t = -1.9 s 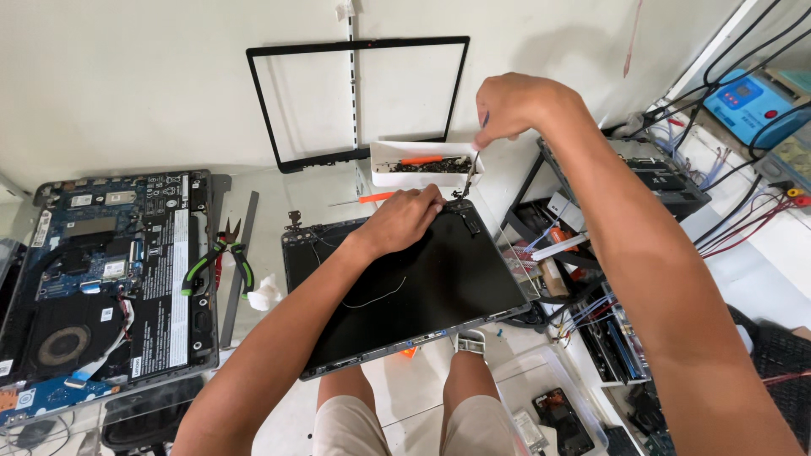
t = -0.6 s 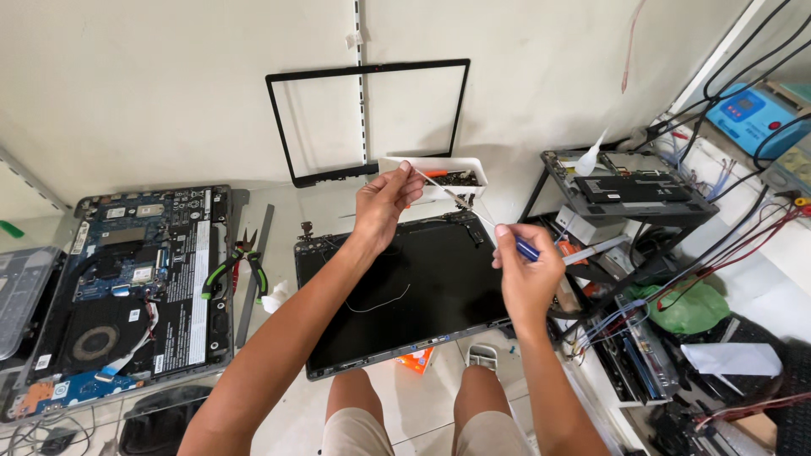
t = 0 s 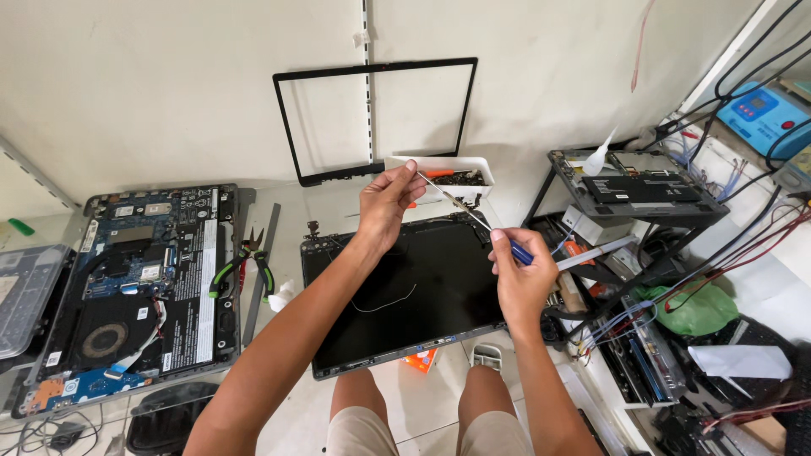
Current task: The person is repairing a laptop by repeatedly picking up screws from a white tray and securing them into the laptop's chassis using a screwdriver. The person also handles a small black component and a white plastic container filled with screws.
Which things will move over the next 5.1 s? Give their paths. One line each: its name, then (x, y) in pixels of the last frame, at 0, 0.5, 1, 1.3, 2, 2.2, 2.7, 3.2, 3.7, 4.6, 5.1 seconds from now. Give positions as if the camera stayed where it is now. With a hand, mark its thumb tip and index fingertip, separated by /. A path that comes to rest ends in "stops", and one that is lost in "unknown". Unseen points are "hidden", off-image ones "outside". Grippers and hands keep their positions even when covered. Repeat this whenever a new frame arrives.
blue-handled screwdriver: (479, 220) (489, 221) (557, 206) (567, 208) (548, 205) (546, 199) (518, 169) (497, 160) stops
left hand: (411, 163)/(414, 171) (422, 169)/(424, 174) (446, 221)/(449, 212) (452, 224)/(454, 217) (453, 224)/(453, 220) (451, 223)/(452, 221) (451, 223)/(453, 219) stops
right hand: (498, 231)/(501, 233) (517, 241)/(519, 232) (607, 221)/(604, 218) (601, 203)/(599, 204) (577, 190)/(575, 195) (570, 186)/(569, 189) (527, 148)/(528, 148) (497, 141)/(511, 140) (499, 149)/(503, 137) (482, 140)/(518, 149) (495, 154)/(503, 138)

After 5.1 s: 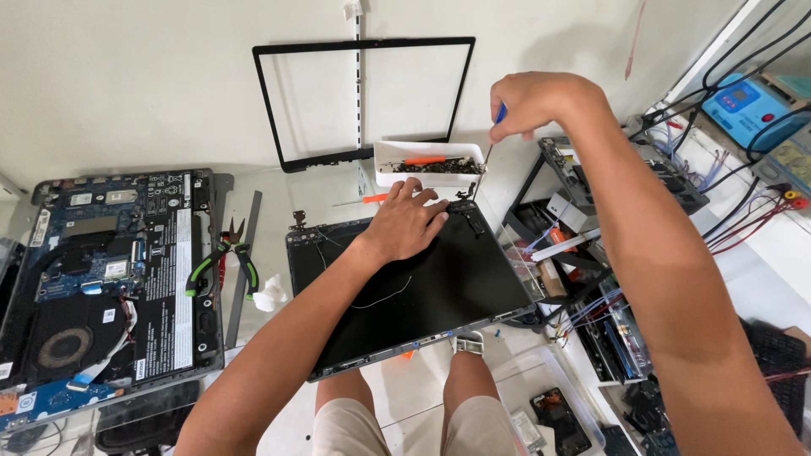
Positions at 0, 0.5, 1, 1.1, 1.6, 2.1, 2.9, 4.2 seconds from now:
blue-handled screwdriver: (489, 151) (489, 149) (490, 149) (490, 149) (489, 148) (488, 146) (490, 145) (507, 283)
left hand: (446, 215)/(445, 203) (445, 216)/(444, 203) (445, 216)/(444, 203) (444, 215)/(443, 204) (444, 216)/(444, 202) (444, 216)/(444, 202) (445, 216)/(443, 203) (271, 280)/(278, 280)
right hand: (493, 142)/(500, 125) (489, 132)/(511, 138) (493, 138)/(513, 137) (495, 140)/(500, 130) (489, 136)/(510, 134) (488, 138)/(505, 132) (487, 135)/(512, 131) (504, 333)/(496, 327)

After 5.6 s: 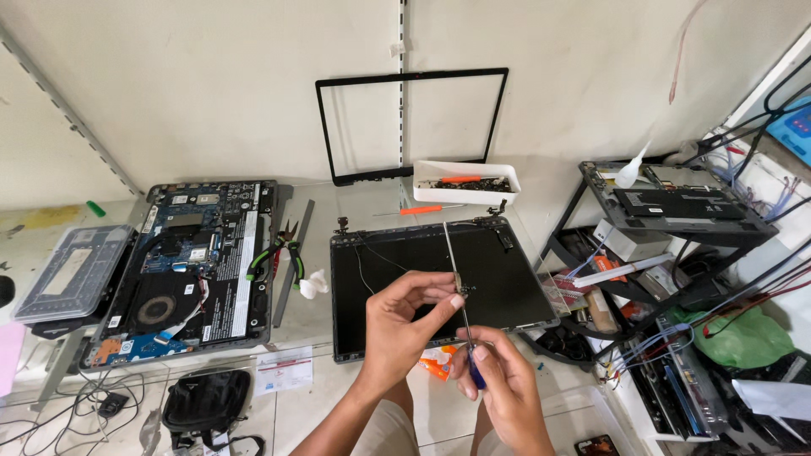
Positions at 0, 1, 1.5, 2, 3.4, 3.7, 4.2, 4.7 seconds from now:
blue-handled screwdriver: (463, 304) (475, 304) (548, 260) (521, 166) (611, 263) (609, 255) stops
white plastic tray of screws: (465, 182) (465, 182) (465, 182) (465, 181) (497, 250) (484, 242) (478, 240) (474, 240)
left hand: (461, 301)/(454, 278) (468, 305)/(468, 295) (442, 217)/(443, 218) (417, 181)/(410, 191) (505, 238)/(512, 252) (502, 245)/(511, 245) (489, 245)/(505, 245) (491, 247)/(508, 249)
right hand: (479, 351)/(459, 336) (483, 358)/(478, 340) (549, 288)/(535, 297) (512, 179)/(513, 189) (566, 279)/(552, 283) (559, 271)/(546, 284) (554, 270)/(532, 266) (551, 269)/(531, 266)

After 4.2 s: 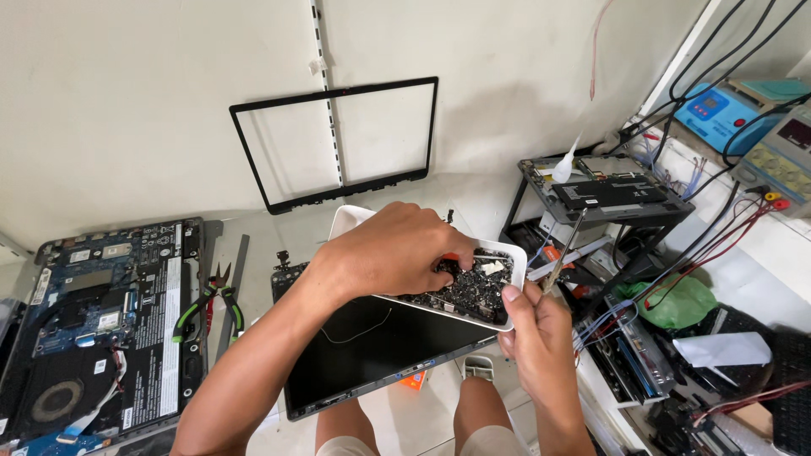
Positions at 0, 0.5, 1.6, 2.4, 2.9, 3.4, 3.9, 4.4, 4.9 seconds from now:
white plastic tray of screws: (428, 267) (424, 267) (420, 267) (419, 270) (420, 267) (418, 268) (410, 269) stops
left hand: (441, 274)/(457, 271) (443, 276)/(460, 276) (428, 275)/(443, 273) (418, 271)/(437, 266) (419, 267)/(446, 263) (426, 267)/(449, 264) (432, 253)/(434, 272) (424, 253)/(439, 266) (426, 251)/(434, 265)
right hand: (509, 288)/(487, 285) (506, 288)/(486, 285) (501, 288)/(482, 282) (499, 291)/(483, 295) (501, 289)/(483, 282) (498, 292)/(480, 285) stops

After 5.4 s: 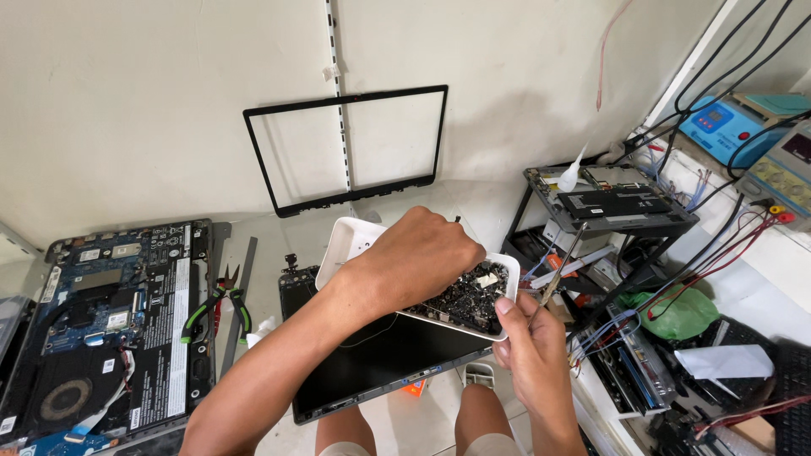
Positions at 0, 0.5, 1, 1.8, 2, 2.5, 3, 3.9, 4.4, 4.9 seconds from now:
blue-handled screwdriver: (555, 279) (553, 279) (552, 280) (561, 282) (558, 283) (555, 284) (555, 283) (513, 184) (425, 187) (422, 177)
white plastic tray of screws: (417, 276) (419, 279) (422, 279) (428, 282) (424, 282) (420, 281) (419, 280) (436, 218) (371, 215) (360, 214)
left hand: (443, 257)/(443, 272) (437, 265)/(423, 271) (442, 268)/(433, 272) (444, 277)/(449, 282) (445, 270)/(454, 277) (440, 261)/(445, 280) (444, 260)/(446, 279) (411, 199)/(406, 194) (356, 191)/(356, 187) (371, 192)/(372, 191)
right hand: (501, 301)/(487, 303) (500, 302)/(489, 308) (501, 301)/(486, 301) (509, 305)/(490, 299) (505, 305)/(492, 305) (503, 305)/(497, 318) (501, 305)/(494, 316) (498, 209)/(498, 242) (418, 196)/(424, 215) (424, 190)/(431, 195)

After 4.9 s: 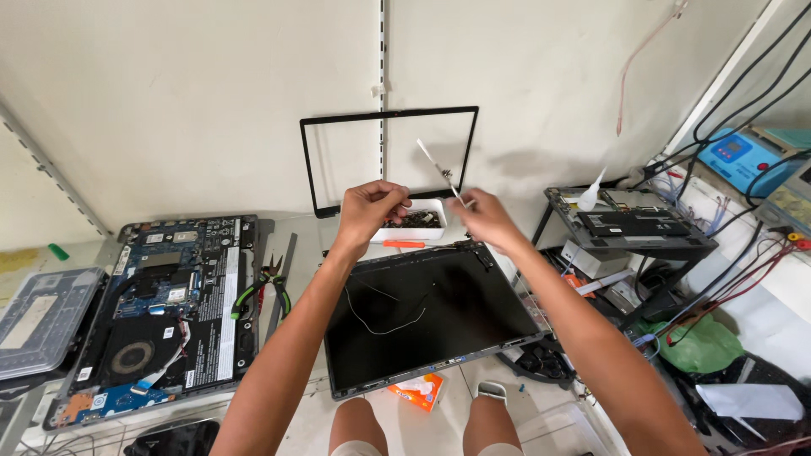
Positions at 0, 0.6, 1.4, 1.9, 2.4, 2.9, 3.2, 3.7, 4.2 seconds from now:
blue-handled screwdriver: (451, 187) (494, 255) (531, 254) (547, 248) (518, 213) (498, 212) (498, 212) (487, 199) (468, 195)
left hand: (406, 196)/(407, 195) (437, 201)/(443, 199) (458, 224)/(458, 224) (436, 205)/(463, 221) (450, 207)/(470, 219) (448, 216)/(469, 232) (449, 218)/(468, 234) (447, 220)/(461, 232) (442, 231)/(450, 231)
right hand: (452, 198)/(458, 205) (516, 279)/(496, 267) (571, 267)/(571, 261) (582, 254)/(579, 254) (534, 199)/(538, 201) (514, 196)/(515, 197) (511, 197)/(512, 198) (491, 191)/(498, 177) (453, 181)/(482, 179)

